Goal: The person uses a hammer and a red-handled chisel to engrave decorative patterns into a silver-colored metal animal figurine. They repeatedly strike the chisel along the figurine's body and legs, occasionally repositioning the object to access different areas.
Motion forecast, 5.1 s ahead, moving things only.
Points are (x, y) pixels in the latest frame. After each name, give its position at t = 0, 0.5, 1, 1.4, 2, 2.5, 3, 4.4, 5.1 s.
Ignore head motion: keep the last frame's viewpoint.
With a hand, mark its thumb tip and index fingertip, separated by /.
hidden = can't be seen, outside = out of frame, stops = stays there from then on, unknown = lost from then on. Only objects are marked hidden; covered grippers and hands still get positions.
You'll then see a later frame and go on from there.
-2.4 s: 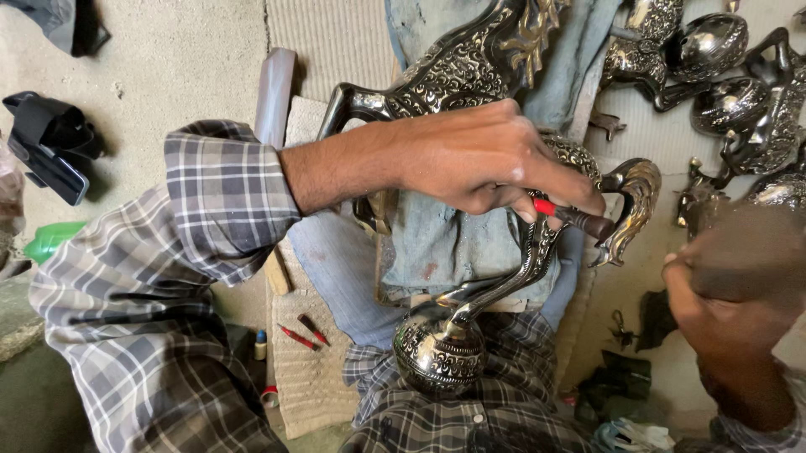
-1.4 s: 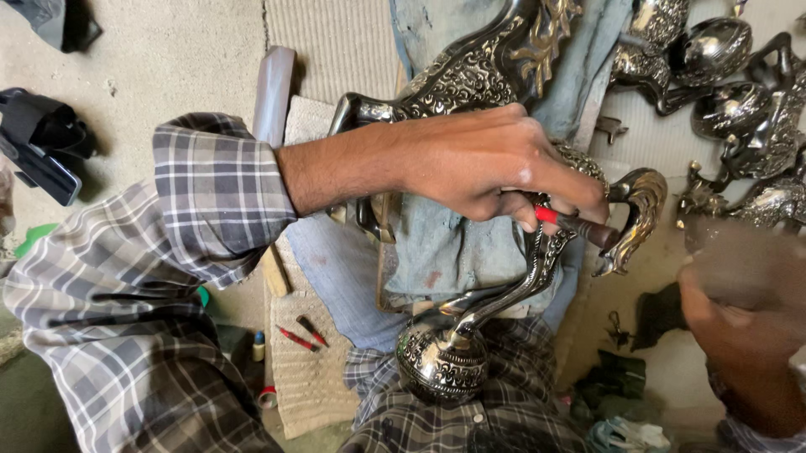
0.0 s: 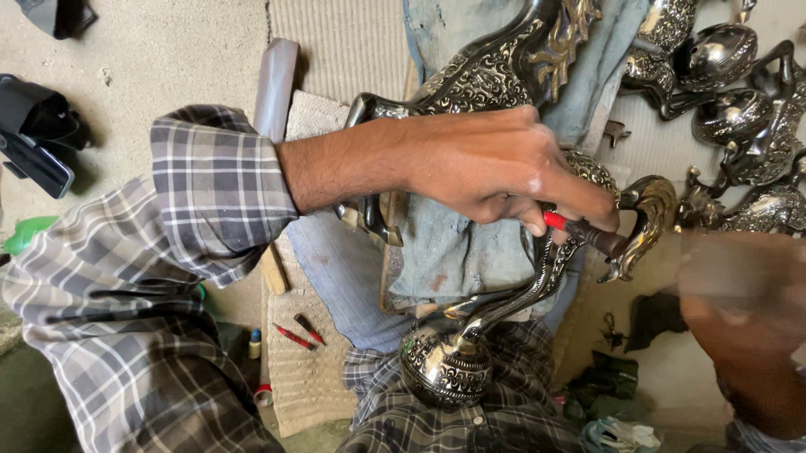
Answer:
engraved metal horse figurine: (501, 101) (501, 101) (501, 101) (501, 101) (501, 101) (501, 101) (501, 101) (452, 96) (453, 111)
red-handled chisel: (577, 229) (574, 231) (572, 228) (571, 226) (572, 227) (564, 230) (493, 107) hidden hidden
dark wooden mallet stick: (749, 271) (752, 277) (702, 258) (686, 261) (792, 299) (773, 299) (756, 279) hidden hidden
twisted rope loop: hidden hidden hidden hidden hidden hidden (496, 152) (500, 127) (446, 160)
left hand: (553, 223)/(616, 217) (546, 221)/(598, 216) (546, 234)/(605, 217) (541, 228)/(608, 217) (549, 230)/(612, 218) (540, 227)/(585, 220) (490, 116)/(521, 92) (336, 91)/(341, 94) (246, 53)/(247, 27)
right hand: (686, 263)/(698, 266) (681, 265)/(696, 263) (691, 270)/(711, 268) (693, 266)/(711, 275) (747, 279)/(757, 282) (704, 285)/(716, 277) (696, 248)/(723, 242) (699, 125)/(705, 118) (576, 210)/(611, 159)

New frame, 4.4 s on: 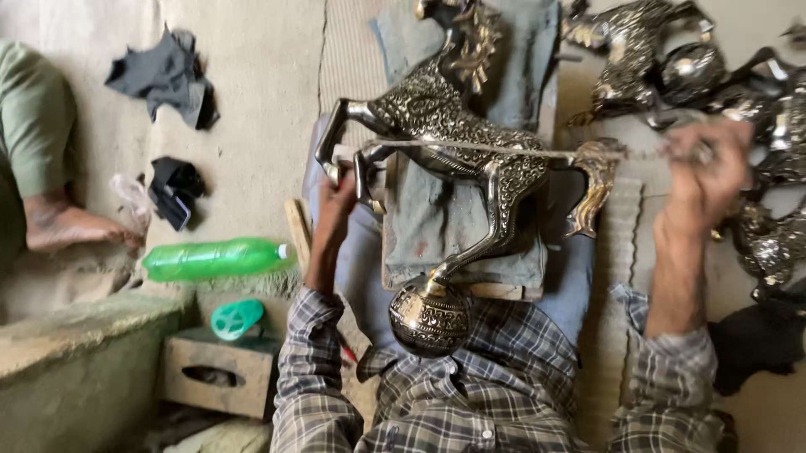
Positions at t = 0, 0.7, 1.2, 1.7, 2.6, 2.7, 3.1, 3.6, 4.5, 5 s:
engraved metal horse figurine: (463, 141) (460, 148) (496, 164) (503, 166) (501, 160) (500, 159) (510, 160) stops
red-handled chisel: hidden hidden hidden hidden hidden hidden (348, 223) (333, 226) (525, 177) (551, 194)
dark wooden mallet stick: hidden hidden hidden (587, 236) (587, 236) (587, 236) (587, 236) (587, 236) (648, 246) (689, 309)
twisted rope loop: (491, 148) (453, 183) (488, 188) (471, 250) (493, 200) (495, 200) (495, 215) (483, 255) (473, 253) (473, 253)
left hand: (365, 141)/(372, 146) (298, 116)/(303, 103) (389, 209)/(387, 213) (317, 210)/(304, 193) (392, 197)/(376, 175) (389, 198)/(370, 183) (376, 212)/(369, 204) (367, 232)/(345, 211) (526, 199)/(549, 157) (530, 197)/(575, 174)
right hand: (669, 117)/(674, 111) (596, 226)/(619, 174) (651, 187)/(666, 147) (655, 234)/(643, 228) (629, 129)/(612, 114) (627, 138)/(612, 122) (608, 209)/(617, 184) (599, 254)/(621, 236) (683, 286)/(665, 276) (667, 338)/(756, 307)

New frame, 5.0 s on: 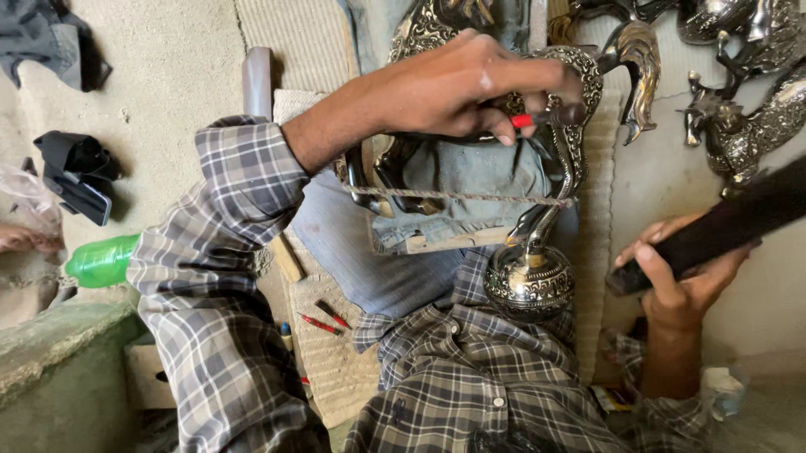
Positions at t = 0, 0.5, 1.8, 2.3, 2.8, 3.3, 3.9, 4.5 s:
red-handled chisel: (539, 118) (550, 129) (541, 133) (539, 135) (533, 136) (529, 137) (522, 133) (508, 133)
dark wooden mallet stick: (718, 229) (736, 243) (636, 143) (651, 139) (688, 145) (662, 145) (653, 132) (699, 135)
left hand: (513, 125)/(567, 90) (520, 119)/(578, 104) (527, 150)/(570, 112) (531, 146)/(568, 118) (519, 150)/(557, 120) (513, 149)/(549, 121) (503, 146)/(546, 116) (488, 137)/(525, 119)
right hand: (652, 250)/(733, 207) (692, 225)/(777, 212) (677, 173)/(724, 139) (669, 171)/(690, 150) (655, 173)/(672, 179) (665, 162)/(689, 136) (642, 165)/(677, 132) (634, 169)/(665, 144)

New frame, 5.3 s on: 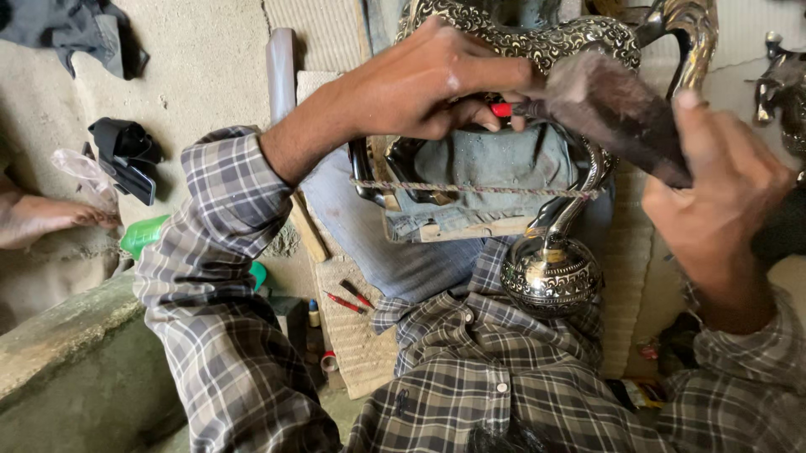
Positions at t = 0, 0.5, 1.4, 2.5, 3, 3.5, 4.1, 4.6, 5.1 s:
red-handled chisel: (519, 109) (516, 109) (509, 107) (508, 103) (501, 102) (503, 103) (500, 98) (494, 94) (489, 100)
dark wooden mallet stick: (617, 116) (743, 120) (611, 120) (695, 113) (650, 110) (699, 108) (661, 103) (701, 91) (593, 98)
left hand: (494, 109)/(541, 90) (489, 104)/(537, 90) (446, 98)/(523, 83) (463, 110)/(503, 85) (469, 108)/(508, 83) (471, 113)/(502, 84) (459, 106)/(504, 74) (441, 105)/(502, 67) (436, 105)/(504, 70)
right hand: (654, 146)/(701, 90) (660, 148)/(709, 94) (635, 148)/(698, 97) (631, 141)/(668, 89) (642, 137)/(714, 92) (650, 131)/(722, 114) (645, 147)/(704, 90) (637, 137)/(670, 79) (628, 126)/(658, 79)

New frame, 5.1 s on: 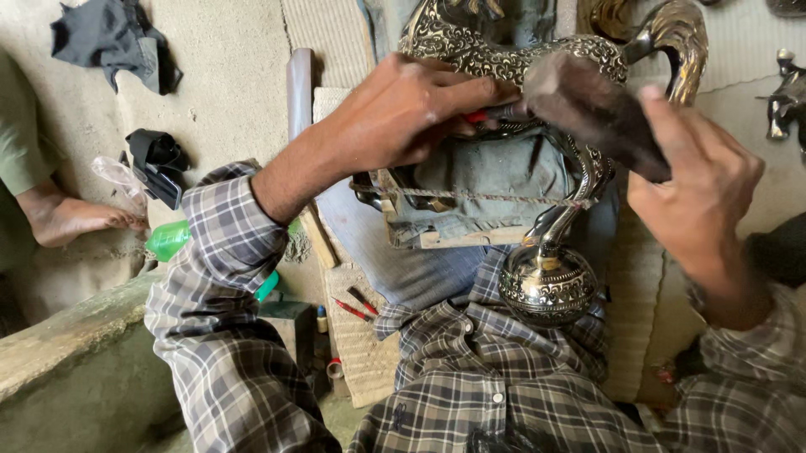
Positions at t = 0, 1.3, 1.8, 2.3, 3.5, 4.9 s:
red-handled chisel: (494, 115) (491, 114) (488, 113) (485, 115) (419, 81) (511, 114)
dark wooden mallet stick: (597, 113) (599, 120) (677, 99) (743, 105) (738, 181) (639, 131)
left hand: (444, 119)/(507, 87) (440, 125)/(504, 87) (428, 130)/(509, 84) (428, 128)/(502, 89) (433, 90)/(444, 69) (471, 117)/(537, 85)
right hand: (634, 142)/(660, 96) (627, 159)/(652, 115) (635, 147)/(693, 83) (649, 160)/(747, 100) (642, 208)/(736, 159) (638, 176)/(691, 128)

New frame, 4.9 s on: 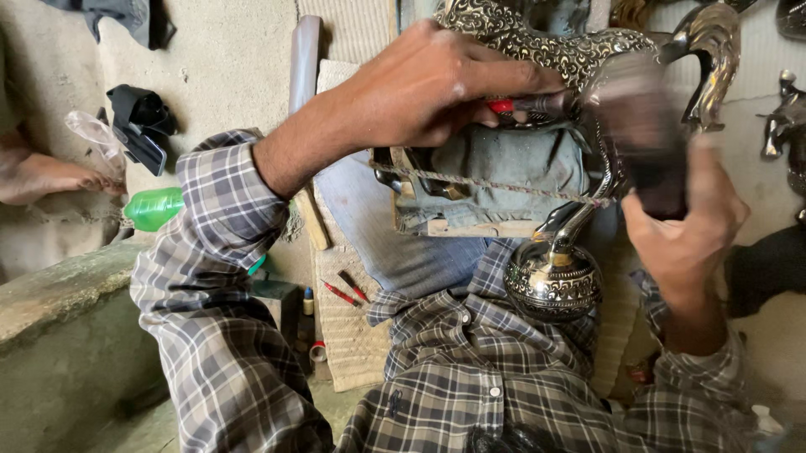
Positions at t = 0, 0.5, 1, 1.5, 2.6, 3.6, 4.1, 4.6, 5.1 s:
red-handled chisel: (526, 106) (524, 110) (522, 115) (525, 112) (527, 118) (529, 122) (533, 124) (523, 127) (512, 123)
dark wooden mallet stick: (645, 136) (744, 172) (717, 139) (693, 142) (703, 136) (735, 146) (796, 136) (790, 137) (645, 140)
left hand: (484, 105)/(558, 78) (489, 110)/(556, 82) (497, 115)/(554, 97) (500, 115)/(548, 93) (504, 122)/(556, 95) (505, 119)/(559, 102) (495, 108)/(548, 101) (490, 119)/(545, 103) (482, 119)/(538, 101)
right hand: (637, 181)/(698, 137) (665, 179)/(803, 153) (665, 166)/(749, 145) (668, 160)/(709, 132) (691, 166)/(777, 122) (694, 167)/(740, 129) (688, 179)/(730, 141) (713, 157)/(725, 113) (702, 160)/(722, 120)

